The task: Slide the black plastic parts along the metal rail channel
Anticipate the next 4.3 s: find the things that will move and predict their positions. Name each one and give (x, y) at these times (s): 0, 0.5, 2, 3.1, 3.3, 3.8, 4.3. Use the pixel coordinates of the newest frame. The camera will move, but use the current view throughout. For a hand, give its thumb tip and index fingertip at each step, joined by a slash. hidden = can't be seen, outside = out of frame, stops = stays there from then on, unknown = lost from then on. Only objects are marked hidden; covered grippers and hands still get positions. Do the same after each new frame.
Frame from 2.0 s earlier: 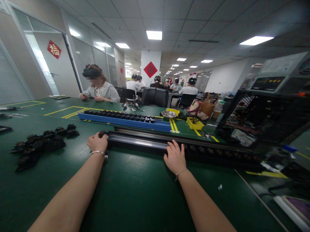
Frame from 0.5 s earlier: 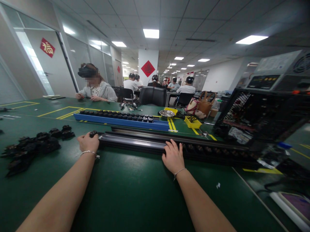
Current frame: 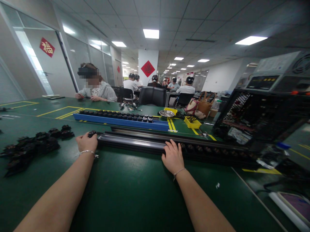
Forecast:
left hand: (96, 134)/(90, 133) (96, 134)/(89, 133) (64, 121)/(53, 115) (164, 151)/(166, 144) stops

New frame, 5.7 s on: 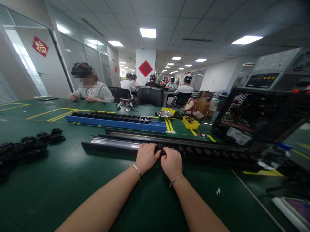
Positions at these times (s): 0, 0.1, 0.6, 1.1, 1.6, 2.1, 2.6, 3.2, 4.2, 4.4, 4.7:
black plastic socket module: (159, 148) (159, 148) (158, 147) (156, 146) (156, 146) (155, 145) (155, 145) (154, 145) (152, 145) stops
left hand: (159, 151)/(156, 148) (160, 150)/(156, 149) (160, 149)/(154, 148) (158, 149)/(153, 148) (158, 147)/(153, 141) (158, 148)/(153, 139) (157, 148)/(152, 139) (156, 148)/(151, 139) (155, 147)/(148, 138) stops

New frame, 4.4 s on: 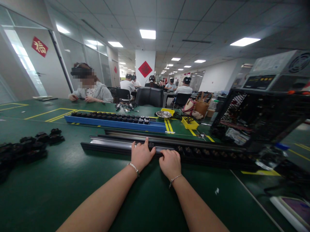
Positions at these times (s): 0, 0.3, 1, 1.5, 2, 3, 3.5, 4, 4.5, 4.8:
black plastic socket module: (151, 146) (151, 145) (150, 145) (149, 145) (147, 145) (144, 145) stops
left hand: (154, 148)/(147, 138) (154, 147)/(146, 138) (153, 147)/(146, 138) (152, 147)/(146, 138) (151, 147)/(144, 138) (147, 147)/(142, 138) stops

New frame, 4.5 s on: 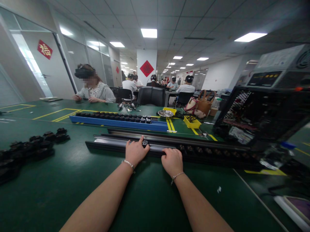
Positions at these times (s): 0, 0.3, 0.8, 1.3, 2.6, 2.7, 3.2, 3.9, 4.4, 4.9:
black plastic socket module: (145, 143) (144, 143) (142, 143) (139, 142) (135, 141) (135, 141) (134, 142) (133, 141) stops
left hand: (148, 145)/(142, 137) (147, 145)/(142, 137) (145, 145)/(140, 136) (142, 144)/(137, 136) (138, 143)/(133, 136) (138, 143)/(133, 136) (137, 143)/(132, 136) (136, 142)/(130, 136) stops

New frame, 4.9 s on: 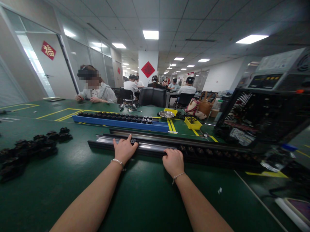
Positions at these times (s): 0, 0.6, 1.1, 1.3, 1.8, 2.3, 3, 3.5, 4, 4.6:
black plastic socket module: (133, 141) (132, 141) (131, 141) (131, 141) (130, 141) (129, 141) (127, 140) (126, 140) stops

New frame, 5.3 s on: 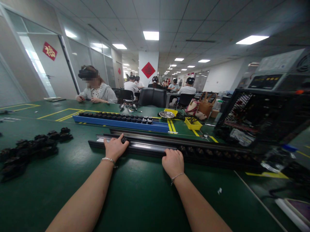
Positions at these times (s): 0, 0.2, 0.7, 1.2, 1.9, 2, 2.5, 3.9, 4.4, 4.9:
black plastic socket module: (124, 140) (123, 140) (122, 139) (120, 139) (119, 139) (119, 139) (118, 139) (114, 138) stops
left hand: (127, 141)/(123, 135) (126, 141)/(122, 135) (124, 140)/(121, 135) (123, 140)/(119, 135) (122, 140)/(119, 135) (122, 140)/(119, 135) (121, 139)/(118, 135) (118, 139)/(111, 137) (117, 138)/(112, 139) (116, 138)/(113, 139)

